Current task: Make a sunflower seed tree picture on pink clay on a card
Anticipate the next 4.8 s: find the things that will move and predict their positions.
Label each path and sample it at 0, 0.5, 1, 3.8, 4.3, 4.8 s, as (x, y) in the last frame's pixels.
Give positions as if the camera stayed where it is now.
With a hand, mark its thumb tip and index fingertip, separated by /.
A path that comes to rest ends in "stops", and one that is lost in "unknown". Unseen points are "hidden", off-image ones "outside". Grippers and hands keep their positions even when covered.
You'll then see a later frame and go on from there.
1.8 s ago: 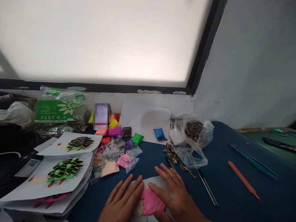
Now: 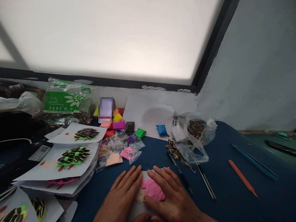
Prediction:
right hand: (147, 216)/(147, 198) (147, 215)/(147, 196) (146, 220)/(147, 202) (168, 208)/(162, 185) (170, 210)/(164, 188) (170, 214)/(163, 190)

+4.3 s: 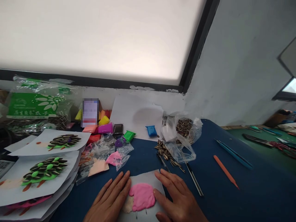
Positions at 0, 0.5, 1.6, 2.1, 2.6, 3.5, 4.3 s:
right hand: (159, 215)/(154, 191) (158, 219)/(153, 194) outside/(151, 196) (153, 221)/(152, 194) (155, 221)/(153, 193) outside/(145, 198) outside/(141, 202)

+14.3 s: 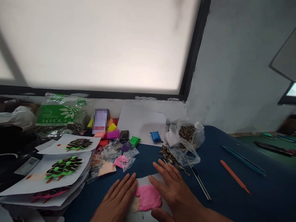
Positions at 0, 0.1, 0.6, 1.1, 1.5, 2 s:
left hand: (141, 219)/(141, 182) (140, 217)/(140, 182) outside/(140, 182) (136, 214)/(137, 180) (139, 220)/(137, 180) (129, 209)/(135, 193)
right hand: (148, 214)/(147, 181) (147, 214)/(146, 183) (143, 212)/(141, 186) (138, 208)/(136, 190) (139, 206)/(136, 189) (141, 210)/(138, 191)

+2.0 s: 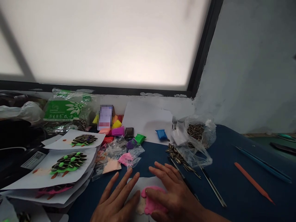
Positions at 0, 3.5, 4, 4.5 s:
right hand: (148, 215)/(144, 193) (152, 202)/(144, 186) (153, 202)/(145, 194) (158, 208)/(146, 196)

